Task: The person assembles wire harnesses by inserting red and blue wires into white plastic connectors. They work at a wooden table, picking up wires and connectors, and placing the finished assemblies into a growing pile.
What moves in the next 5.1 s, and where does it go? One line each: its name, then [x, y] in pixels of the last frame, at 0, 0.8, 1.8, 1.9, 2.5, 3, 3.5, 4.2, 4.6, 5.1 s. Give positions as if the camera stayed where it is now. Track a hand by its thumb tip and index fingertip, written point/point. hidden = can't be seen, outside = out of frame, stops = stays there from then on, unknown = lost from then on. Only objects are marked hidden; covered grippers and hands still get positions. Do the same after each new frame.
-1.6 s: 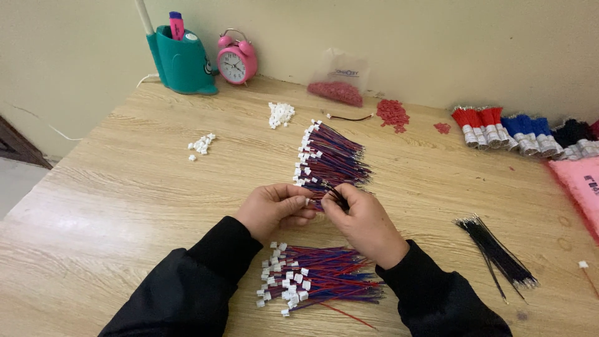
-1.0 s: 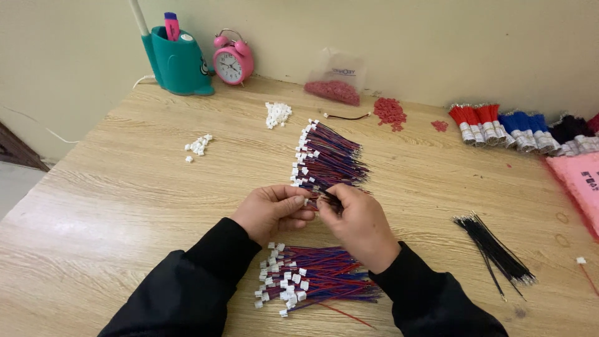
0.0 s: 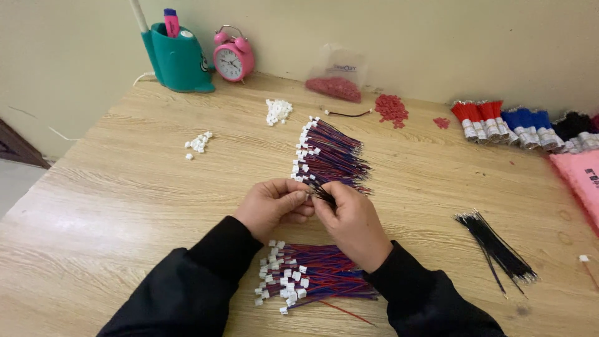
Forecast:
small bunch of black wires: [326, 196] [313, 232] [322, 200] [321, 201] [333, 198] [333, 197] [330, 200] [334, 186] [316, 242] [320, 254]
red and blue wire harness with white connector: [311, 198] [321, 204] hidden hidden hidden hidden hidden hidden hidden hidden
left hand: [305, 195]/[309, 191] [296, 185]/[298, 178] [312, 205]/[312, 199] [312, 205]/[312, 200] [307, 203]/[310, 194] [308, 203]/[310, 190] [306, 204]/[308, 191] [300, 194]/[300, 184] [298, 190]/[301, 180] [300, 193]/[303, 184]
right hand: [318, 199]/[318, 196] [305, 240]/[316, 236] [324, 205]/[321, 206] [324, 204]/[321, 206] [321, 205]/[323, 202] [320, 202]/[324, 200] [320, 204]/[322, 200] [336, 191]/[332, 190] [311, 268]/[327, 253] [312, 275]/[321, 264]

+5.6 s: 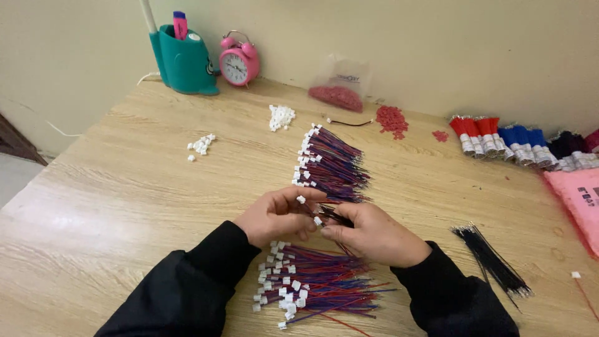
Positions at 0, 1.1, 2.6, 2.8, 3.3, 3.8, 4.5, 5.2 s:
small bunch of black wires: [339, 218] [339, 212] [340, 205] [339, 206] [336, 204] [341, 198] [344, 202] [340, 203]
red and blue wire harness with white connector: [335, 239] [324, 221] [325, 219] [326, 220] [324, 220] [325, 215] [319, 209] [318, 209]
red and blue wire harness with white connector: [313, 212] hidden [327, 233] [327, 234] [330, 233] [327, 224] [324, 222] [322, 221]
left hand: [313, 224]/[322, 198] [303, 214]/[314, 210] [311, 210]/[312, 205] [310, 209]/[311, 206] [311, 212]/[312, 206] [312, 210]/[312, 202] [306, 206]/[311, 198] [306, 205]/[312, 199]
right hand: [320, 226]/[326, 231] [325, 217]/[327, 220] [327, 206]/[325, 208] [329, 208]/[327, 211] [324, 212]/[322, 212] [325, 202]/[323, 204] [324, 208]/[326, 205] [328, 205]/[328, 209]

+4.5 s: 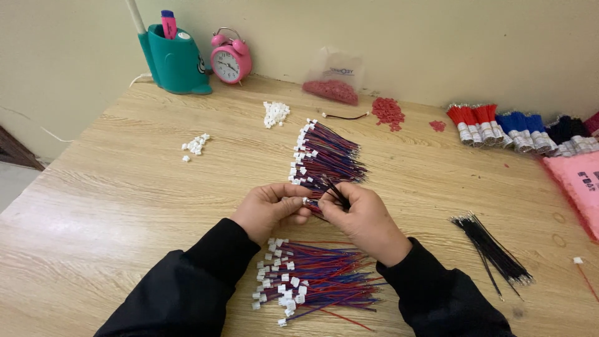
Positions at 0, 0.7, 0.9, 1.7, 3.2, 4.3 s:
small bunch of black wires: [340, 197] [336, 198] [338, 198] [335, 199] [324, 191] [335, 193]

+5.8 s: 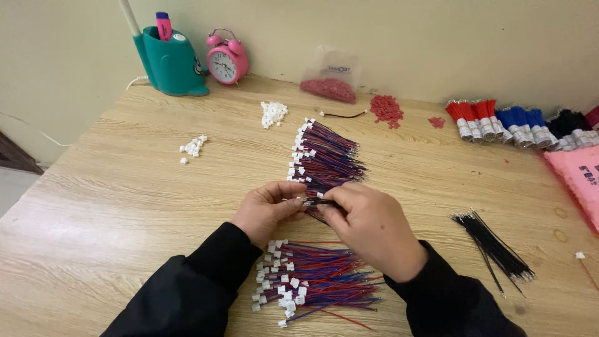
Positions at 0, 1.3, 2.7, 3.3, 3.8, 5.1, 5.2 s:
small bunch of black wires: [328, 203] [326, 200] [331, 189] [322, 186] [312, 166] [323, 197] [322, 196]
red and blue wire harness with white connector: [315, 212] [313, 208] [319, 220] [321, 221] [324, 201] hidden hidden
right hand: [326, 206]/[325, 205] [320, 204]/[326, 206] [326, 197]/[328, 191] [320, 198]/[326, 195] [306, 173]/[312, 167] [322, 199]/[319, 206] [320, 194]/[317, 203]

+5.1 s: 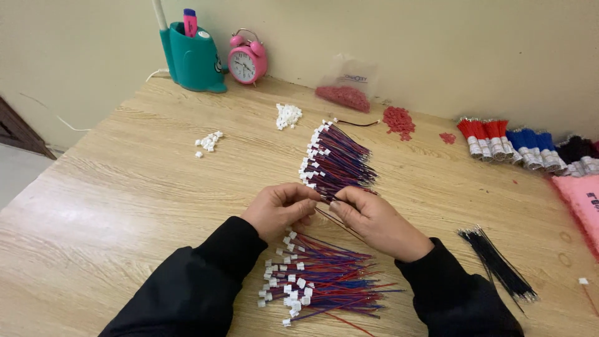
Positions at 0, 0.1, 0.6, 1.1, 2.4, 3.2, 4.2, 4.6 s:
small bunch of black wires: [334, 199] [334, 198] [340, 197] [341, 194] [338, 199] [333, 195] [316, 227] [324, 228]
red and blue wire harness with white connector: [332, 219] [332, 218] [325, 209] [321, 199] [322, 202] [323, 204] [333, 204] [336, 199]
left hand: [317, 205]/[318, 197] [317, 205]/[318, 199] [316, 201]/[318, 200] [306, 198]/[312, 193] [311, 203]/[312, 196] [314, 204]/[317, 195] [303, 187]/[311, 184] [302, 182]/[313, 184]
right hand: [334, 202]/[330, 208] [332, 196]/[328, 205] [327, 196]/[324, 199] [331, 195]/[326, 191] [332, 201]/[332, 199] [335, 197]/[327, 200] [312, 240]/[319, 235] [309, 240]/[320, 235]

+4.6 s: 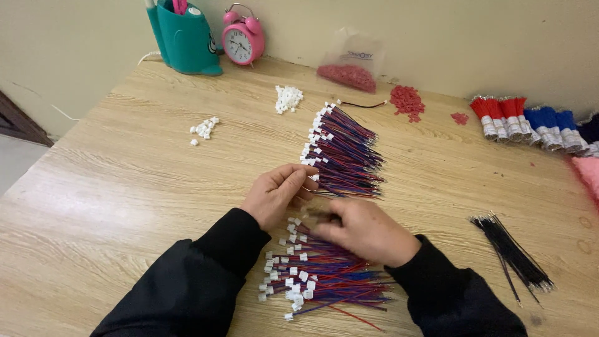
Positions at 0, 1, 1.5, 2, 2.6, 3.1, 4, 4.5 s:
small bunch of black wires: [327, 218] [340, 184] [337, 189] [346, 187] [351, 185] [343, 194] [348, 192] [349, 192]
red and blue wire harness with white connector: hidden [334, 215] [336, 216] [337, 216] [333, 203] [327, 200] [334, 210] [334, 211]
left hand: [303, 170]/[315, 171] [311, 184]/[319, 180] [318, 193]/[320, 190] [317, 193]/[319, 191] [315, 192]/[322, 189] stops
right hand: [310, 231]/[323, 225] [336, 188]/[334, 195] [335, 189]/[331, 199] [331, 189]/[328, 187] [336, 185]/[333, 189] [328, 198]/[327, 201] [335, 195]/[336, 197] [339, 195]/[337, 198]

